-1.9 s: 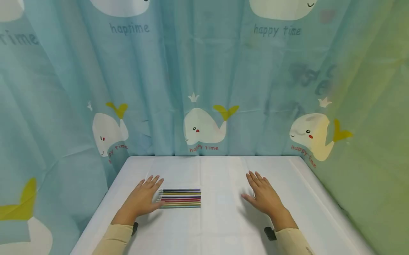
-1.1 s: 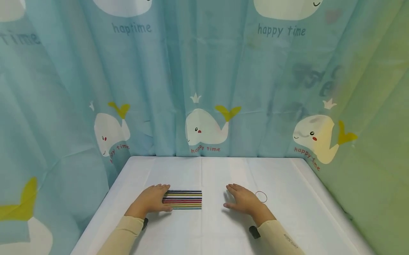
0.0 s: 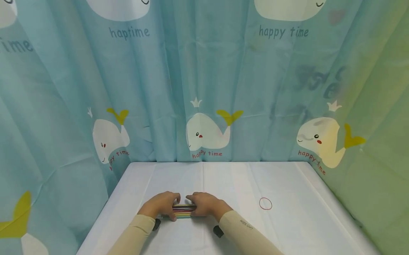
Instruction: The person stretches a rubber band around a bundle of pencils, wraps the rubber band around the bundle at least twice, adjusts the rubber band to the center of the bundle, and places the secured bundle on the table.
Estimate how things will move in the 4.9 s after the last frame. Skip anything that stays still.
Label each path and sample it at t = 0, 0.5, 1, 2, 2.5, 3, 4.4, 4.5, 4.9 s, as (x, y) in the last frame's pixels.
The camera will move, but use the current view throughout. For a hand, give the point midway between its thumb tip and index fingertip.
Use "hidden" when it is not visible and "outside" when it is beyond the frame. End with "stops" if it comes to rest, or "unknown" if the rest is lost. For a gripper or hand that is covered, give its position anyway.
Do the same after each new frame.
bundle of colored pencils: (183, 210) (184, 213) (185, 214) (187, 210) (196, 202) (202, 196) (206, 185) stops
left hand: (176, 213) (177, 217) (178, 218) (183, 214) (191, 199) (194, 195) (199, 183) stops
right hand: (188, 208) (193, 214) (195, 216) (197, 215) (205, 205) (211, 196) (213, 184) (217, 187) (219, 185)

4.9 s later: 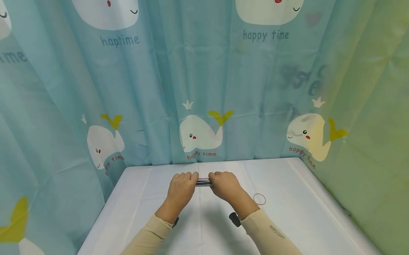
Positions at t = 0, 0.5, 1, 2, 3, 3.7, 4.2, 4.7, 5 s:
bundle of colored pencils: (201, 182) (196, 177) (195, 177) (193, 177) (204, 185) (207, 176) (204, 175) (204, 175) (205, 180)
red rubber band: (259, 199) (259, 199) (257, 198) (257, 177) (224, 185) (206, 187) (203, 196) (218, 183) (219, 182)
left hand: (193, 179) (185, 175) (182, 174) (181, 177) (195, 183) (195, 175) (192, 175) (192, 174) (196, 177)
right hand: (212, 183) (240, 184) (258, 204) (258, 175) (218, 178) (197, 209) (199, 197) (221, 179) (224, 179)

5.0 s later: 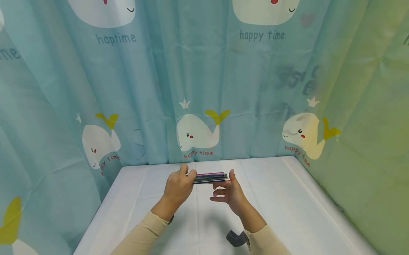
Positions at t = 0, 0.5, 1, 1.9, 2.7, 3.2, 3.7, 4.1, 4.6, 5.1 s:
bundle of colored pencils: (202, 178) (209, 192) (201, 177) (200, 175) (197, 179) (197, 182) (200, 179) (197, 181) (199, 184) (203, 188)
red rubber band: (216, 180) (218, 183) (206, 184) (209, 176) (209, 177) (209, 180) (210, 179) (211, 180) (208, 184) (208, 187)
left hand: (194, 176) (200, 184) (191, 172) (191, 170) (188, 175) (189, 178) (190, 178) (182, 178) (188, 179) (193, 184)
right hand: (221, 177) (213, 183) (194, 204) (220, 176) (213, 174) (218, 172) (210, 180) (211, 182) (206, 186) (207, 189)

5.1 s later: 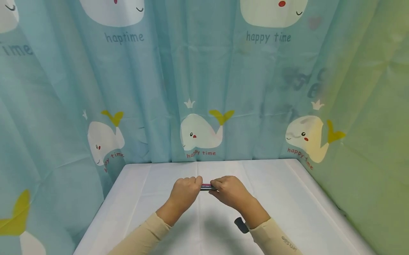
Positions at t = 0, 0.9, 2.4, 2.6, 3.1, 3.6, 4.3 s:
bundle of colored pencils: (207, 187) (210, 186) (209, 185) (210, 185) (215, 185) (211, 194) (212, 206)
red rubber band: (212, 187) (214, 186) (212, 185) (212, 185) (215, 185) (212, 194) (213, 206)
left hand: (196, 183) (201, 182) (201, 185) (202, 184) (199, 176) (207, 192) (203, 208)
right hand: (211, 189) (216, 190) (221, 189) (220, 191) (238, 161) (215, 197) (219, 209)

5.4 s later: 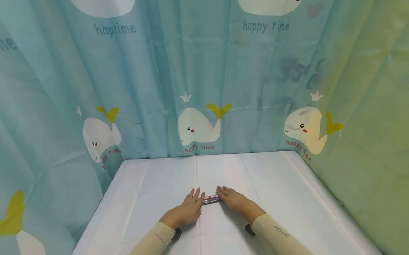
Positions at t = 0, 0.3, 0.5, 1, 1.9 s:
left hand: (202, 203) (195, 189) (189, 182) (193, 180) (194, 181)
right hand: (220, 197) (227, 186) (234, 178) (230, 177) (228, 180)

